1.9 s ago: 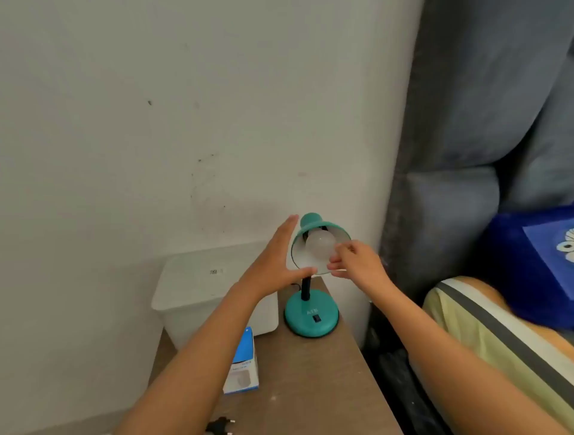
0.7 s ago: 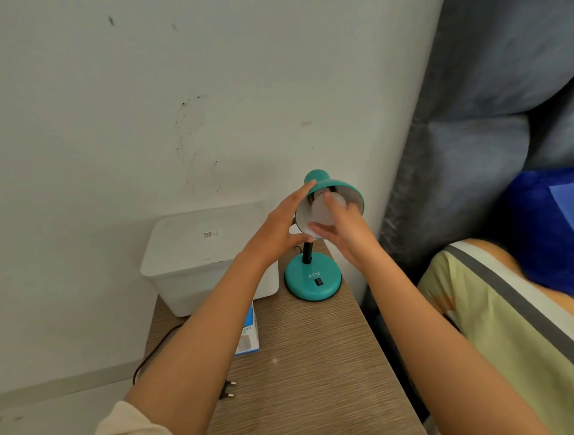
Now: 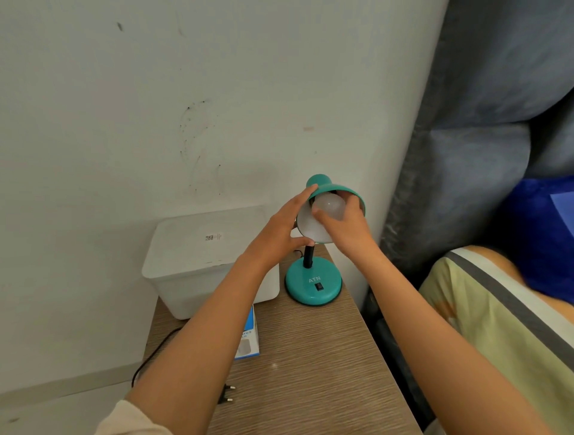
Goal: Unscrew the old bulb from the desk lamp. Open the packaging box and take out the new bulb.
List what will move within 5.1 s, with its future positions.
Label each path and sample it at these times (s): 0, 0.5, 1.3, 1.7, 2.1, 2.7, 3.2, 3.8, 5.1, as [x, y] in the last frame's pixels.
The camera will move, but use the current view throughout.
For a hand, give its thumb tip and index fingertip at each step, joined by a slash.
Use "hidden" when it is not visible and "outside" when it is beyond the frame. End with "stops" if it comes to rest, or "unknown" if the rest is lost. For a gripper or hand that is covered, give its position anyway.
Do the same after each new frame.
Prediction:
white light bulb: [329, 208] [330, 212] [326, 213] [333, 221] [280, 322] [286, 317] hidden hidden hidden
blue and white bulb box: [249, 334] [249, 334] [249, 334] [249, 334] [249, 334] [227, 332] [237, 339] [237, 345] [243, 348]
left hand: [315, 241]/[314, 186] [316, 240]/[315, 185] [316, 239]/[313, 183] [309, 251]/[303, 193] [231, 317]/[208, 294] [256, 335]/[216, 296] [261, 347]/[225, 303] [261, 346]/[222, 298] [260, 352]/[218, 301]
right hand: [314, 206]/[336, 184] [312, 204]/[335, 189] [320, 228]/[327, 193] [310, 243]/[326, 211] [265, 335]/[278, 304] [271, 330]/[285, 304] [243, 327]/[236, 308] [235, 317]/[235, 309] [229, 344]/[221, 313]

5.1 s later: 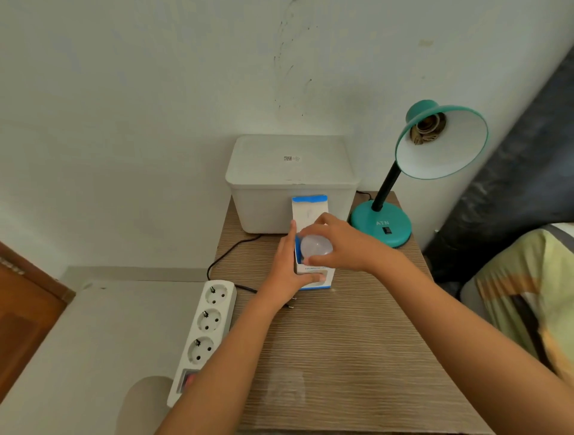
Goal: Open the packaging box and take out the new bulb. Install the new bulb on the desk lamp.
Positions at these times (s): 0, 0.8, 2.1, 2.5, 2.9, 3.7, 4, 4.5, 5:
white light bulb: [316, 248] [375, 238] [356, 246] [361, 241] [412, 213] [444, 139] stops
blue and white bulb box: [314, 265] [318, 266] [323, 271] [322, 264] [332, 268] stops
left hand: [325, 274]/[291, 220] [328, 287]/[298, 227] [328, 288]/[311, 237] [328, 282]/[309, 233] [350, 269]/[322, 208] [417, 177]/[433, 105] [416, 178]/[431, 108] stops
right hand: [302, 258]/[295, 230] [359, 234]/[373, 222] [335, 252]/[353, 230] [343, 244]/[359, 225] [389, 218]/[409, 196] [447, 122]/[455, 123] [444, 128]/[435, 144] [435, 134]/[443, 142] [439, 129]/[453, 128]

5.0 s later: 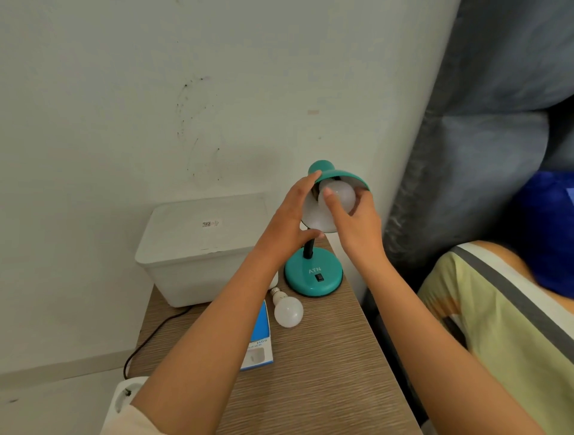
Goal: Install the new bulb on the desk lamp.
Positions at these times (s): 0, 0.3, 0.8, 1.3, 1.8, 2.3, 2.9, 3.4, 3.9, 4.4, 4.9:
right hand: [326, 190]/[342, 184] [320, 200]/[343, 184] [320, 199]/[336, 192] [318, 205]/[345, 182] [328, 192]/[334, 201] [320, 192]/[338, 183] [315, 205]/[338, 180] [315, 205]/[337, 180] [315, 203]/[340, 176] stops

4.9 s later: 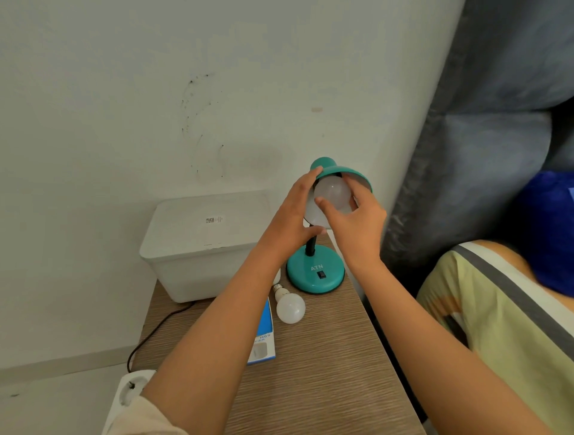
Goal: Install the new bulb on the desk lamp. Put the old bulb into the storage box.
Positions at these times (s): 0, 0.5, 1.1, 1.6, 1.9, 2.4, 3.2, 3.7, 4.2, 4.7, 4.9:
white storage box lid: [213, 222] [213, 222] [213, 222] [213, 221] [211, 215] [202, 197] [242, 367] outside [279, 413] [283, 411] [283, 411]
left hand: [326, 229]/[318, 169] [317, 229]/[317, 165] [188, 253]/[159, 225] [177, 251]/[157, 224] [175, 237]/[156, 215] [157, 223]/[139, 198] outside/[134, 395] outside outside/[192, 429] [215, 425]/[177, 367] [182, 309]/[143, 284]
right hand: [320, 195]/[342, 173] [332, 197]/[338, 175] [257, 260]/[280, 227] [237, 247]/[274, 211] [235, 232]/[271, 199] [226, 218]/[266, 183] outside/[349, 405] outside/[359, 423] outside/[348, 393] [319, 408]/[341, 356] [300, 344]/[316, 310]

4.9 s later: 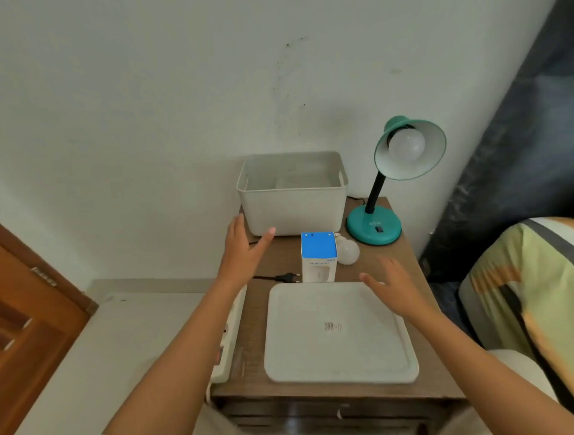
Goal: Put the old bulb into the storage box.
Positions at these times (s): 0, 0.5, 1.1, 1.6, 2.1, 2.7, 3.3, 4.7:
white light bulb: [347, 250] [345, 249] [326, 161] [306, 168] [305, 166] [307, 177] [307, 177] hidden
white storage box lid: [336, 330] [336, 330] [336, 330] [336, 330] [336, 330] [336, 325] [335, 336] [292, 174]
left hand: [273, 226]/[241, 209] [273, 185]/[239, 174] [273, 186]/[236, 175] [272, 186]/[238, 173] [274, 187]/[236, 172] [302, 321]/[275, 298] [302, 342]/[265, 312] [264, 170]/[249, 167]
right hand: [359, 273]/[373, 252] [335, 244]/[348, 248] [318, 172]/[330, 155] [303, 174]/[309, 156] [310, 170]/[318, 158] [387, 321]/[402, 306] [380, 347]/[399, 327] [325, 170]/[333, 173]

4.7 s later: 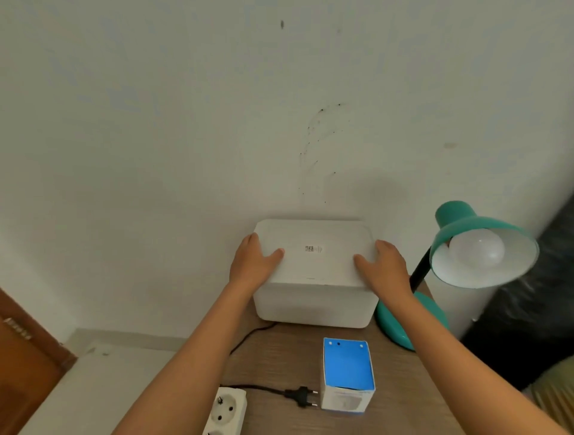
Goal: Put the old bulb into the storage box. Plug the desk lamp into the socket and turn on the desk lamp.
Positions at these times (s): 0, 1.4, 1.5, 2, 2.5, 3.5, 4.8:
black lamp plug: [300, 396] [300, 396] [300, 396] [289, 392] [217, 402] [219, 414] [229, 407]
left hand: [282, 245]/[263, 237] [245, 344]/[213, 313] [238, 395]/[209, 360] outside/[220, 430] outside/[217, 433] outside/[215, 423] [443, 353]/[392, 296]
right hand: [357, 253]/[367, 259] [295, 353]/[305, 317] [275, 390]/[280, 354] [289, 397]/[284, 385] [219, 387]/[221, 379] [216, 409]/[216, 409] [425, 321]/[441, 299]

